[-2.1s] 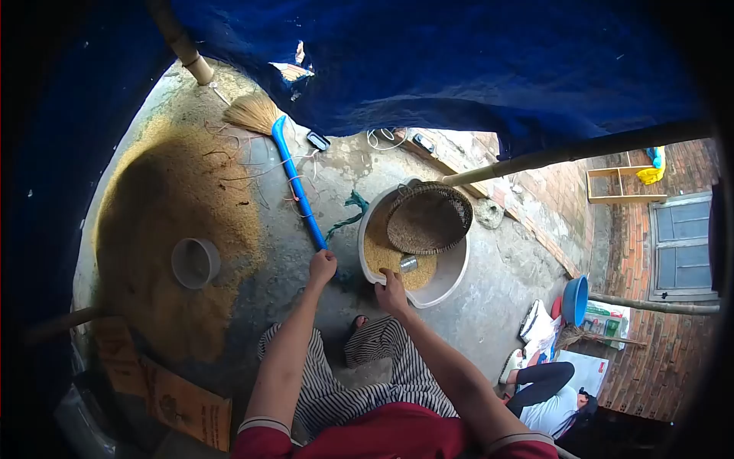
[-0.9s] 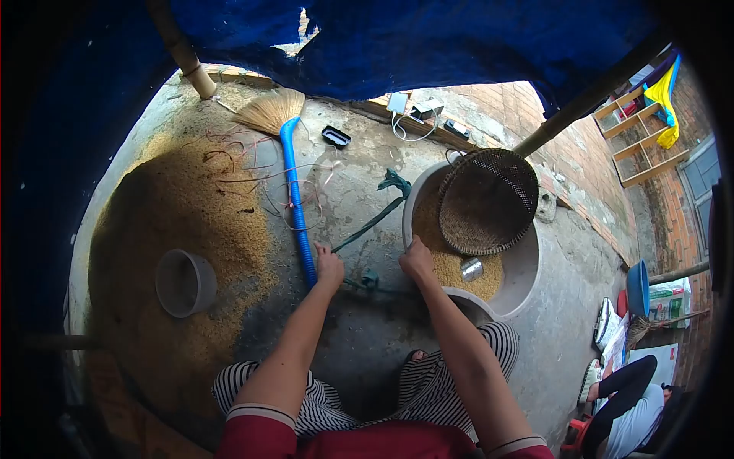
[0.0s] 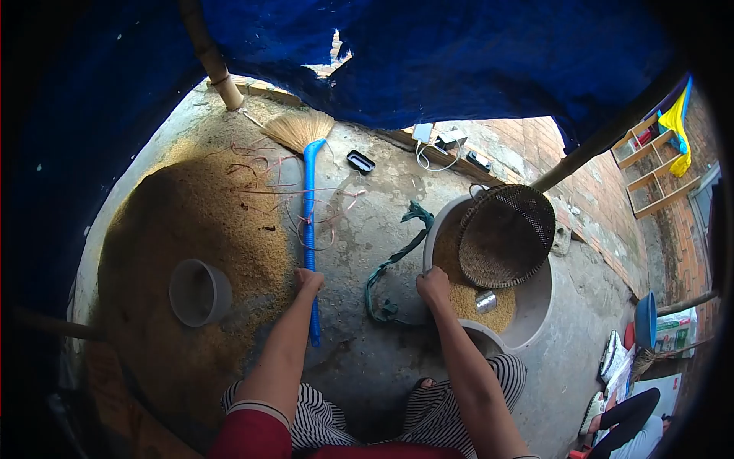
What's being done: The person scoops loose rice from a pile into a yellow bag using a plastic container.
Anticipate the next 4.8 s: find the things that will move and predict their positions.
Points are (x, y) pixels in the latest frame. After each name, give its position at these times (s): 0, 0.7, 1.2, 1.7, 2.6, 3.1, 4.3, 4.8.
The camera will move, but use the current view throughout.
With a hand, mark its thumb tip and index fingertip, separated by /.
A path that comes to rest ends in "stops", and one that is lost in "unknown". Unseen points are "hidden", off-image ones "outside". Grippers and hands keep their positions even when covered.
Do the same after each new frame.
straw broom with blue handle: (309, 212) (271, 197) (231, 183) (222, 154) (268, 199) (260, 232) (126, 288) (148, 277)
left hand: (323, 276)/(304, 271) (339, 239)/(340, 246) (278, 169)/(283, 171) (306, 153)/(302, 153) (270, 154)/(265, 155) (361, 204)/(374, 173) (161, 236)/(170, 231) (194, 256)/(199, 249)
right hand: (421, 276)/(429, 275) (408, 262)/(436, 245) (310, 244)/(329, 253) (325, 207)/(336, 178) (338, 248)/(346, 238) (330, 283)/(334, 265) (247, 289)/(264, 286) (206, 258)/(193, 236)

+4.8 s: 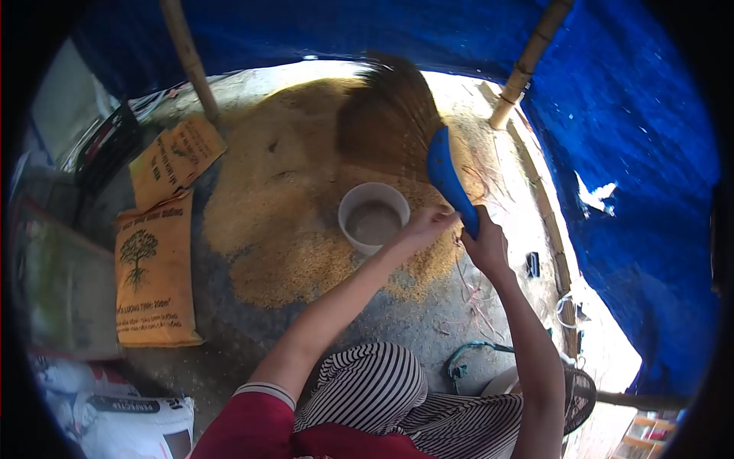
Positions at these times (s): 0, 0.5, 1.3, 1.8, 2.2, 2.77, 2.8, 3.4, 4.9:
straw broom with blue handle: (464, 210) (473, 226) (334, 265) (353, 296) (418, 234) (418, 303) (420, 308) (440, 240) (414, 208)
round translucent plastic container: (374, 217) (374, 217) (176, 173) (193, 200) (217, 207) (244, 189) (247, 191) (230, 190) (219, 214)
left hand: (456, 219)/(451, 214) (359, 232)/(346, 228) (168, 212)/(155, 207) (181, 231)/(176, 227) (200, 236)/(191, 228) (227, 221)/(216, 215) (229, 222)/(218, 215) (212, 224)/(206, 220) (206, 243)/(199, 240)
right hand: (467, 234)/(474, 210) (472, 244)/(477, 221) (320, 271)/(332, 274) (336, 302)/(347, 294) (407, 235)/(419, 240) (397, 309)/(405, 305) (397, 316)/(404, 310) (431, 243)/(440, 251) (399, 202)/(411, 213)

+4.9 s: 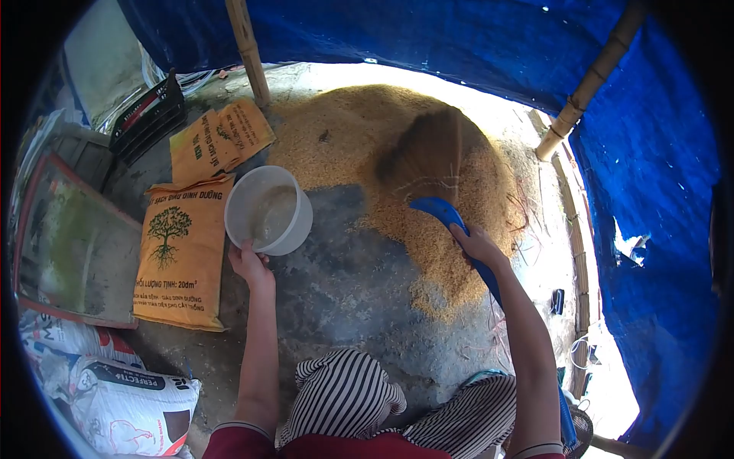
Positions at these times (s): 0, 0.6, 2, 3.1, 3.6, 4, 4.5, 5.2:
straw broom with blue handle: (464, 235) (465, 271) (353, 244) (445, 237) (409, 233) (354, 245) (390, 216) (325, 252)
round translucent plastic container: (268, 210) (296, 203) (263, 287) stops
left hand: (249, 237)/(240, 232) (275, 229)/(265, 223) (297, 210)/(304, 212) (330, 241)/(335, 239) (386, 210)/(395, 216) (304, 228)/(310, 229) (321, 228)/(325, 228) (312, 219)/(317, 221)
right hand: (453, 228)/(460, 239) (435, 256)/(447, 256) (369, 264)/(365, 246) (443, 240)/(448, 223) (418, 246)/(418, 235) (327, 249)/(334, 247) (387, 221)/(395, 218) (330, 277)/(334, 279)

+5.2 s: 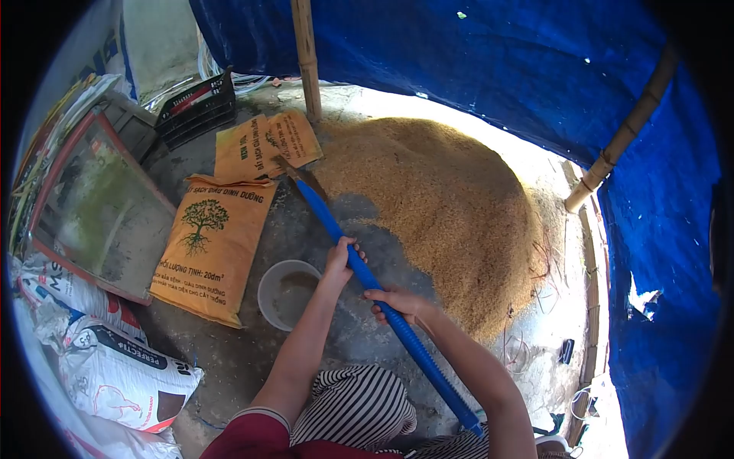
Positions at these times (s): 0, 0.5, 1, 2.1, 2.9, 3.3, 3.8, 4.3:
straw broom with blue handle: (361, 271) (401, 275) (433, 268) (445, 282) (346, 205) (332, 218) (366, 241) (361, 230)
left hand: (353, 238)/(357, 241) (405, 240)/(406, 247) (444, 265)/(440, 267) (461, 290)/(456, 293) (355, 216)/(342, 208) (341, 212)/(337, 214) (371, 260)/(364, 249) (367, 247)/(355, 235)
right hand: (364, 294)/(366, 298) (397, 299)/(400, 305) (423, 320)/(424, 325) (461, 349)/(465, 354) (393, 293)/(399, 279) (413, 307)/(409, 304) (426, 297)/(418, 295) (430, 309)/(423, 307)

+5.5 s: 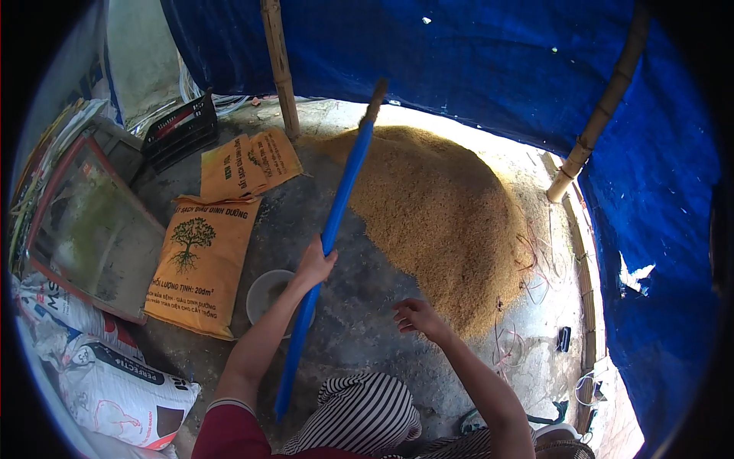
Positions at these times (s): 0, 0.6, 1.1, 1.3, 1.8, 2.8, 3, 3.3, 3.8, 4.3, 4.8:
straw broom with blue handle: (330, 233) (315, 214) (301, 195) (324, 215) (308, 205) (377, 231) (403, 230) (433, 238) (462, 261) (483, 252) (485, 267)
left hand: (335, 251)/(325, 244) (322, 208)/(318, 207) (310, 189)/(306, 186) (330, 211)/(326, 209) (315, 213)/(314, 206) (371, 266)/(368, 246) (385, 278)/(385, 252) (386, 300)/(393, 271) (415, 312)/(423, 288) (463, 295)/(462, 284) (455, 309)/(452, 302)
right hand: (401, 310)/(394, 309) (411, 313)/(404, 314) (394, 310)/(388, 312) (396, 309)/(390, 309) (398, 313)/(390, 310) (418, 315)/(409, 313) (430, 300)/(421, 298) (461, 263)/(458, 253) (453, 254)/(450, 253) (502, 342)/(534, 340) (495, 365)/(502, 358)

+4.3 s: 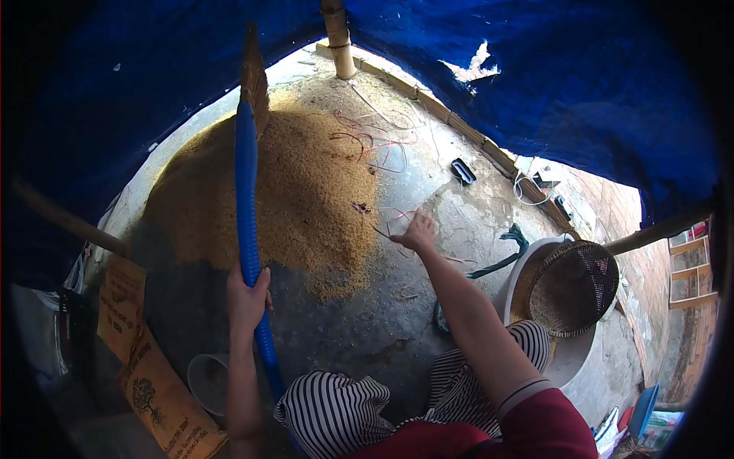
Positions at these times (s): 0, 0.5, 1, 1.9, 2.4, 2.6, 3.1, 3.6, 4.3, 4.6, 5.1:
straw broom with blue handle: (247, 218) (273, 219) (261, 216) (304, 276) (291, 304) (279, 299) (248, 278) (227, 262) (298, 320) (267, 299) (257, 309)
thin pink string: (407, 239) (406, 248) (415, 150) (377, 125) stops
left hand: (266, 270)/(259, 260) (281, 281)/(275, 278) (275, 283)/(269, 284) (285, 305)/(285, 304) (282, 320)/(271, 309) (270, 318)/(259, 306) (231, 323)/(221, 319) (216, 326)/(213, 326) (268, 347)/(265, 342) (245, 345)/(237, 340) (210, 341)/(206, 330)
right hand: (390, 240)/(421, 207) (411, 258)/(411, 247) (420, 142)/(420, 143) (308, 326)/(304, 313) (307, 280)/(309, 298) (292, 278)/(292, 288) (237, 281)/(249, 280) (207, 276)/(227, 272) (294, 308)/(301, 314) (255, 298)/(261, 299) (232, 305)/(243, 304)

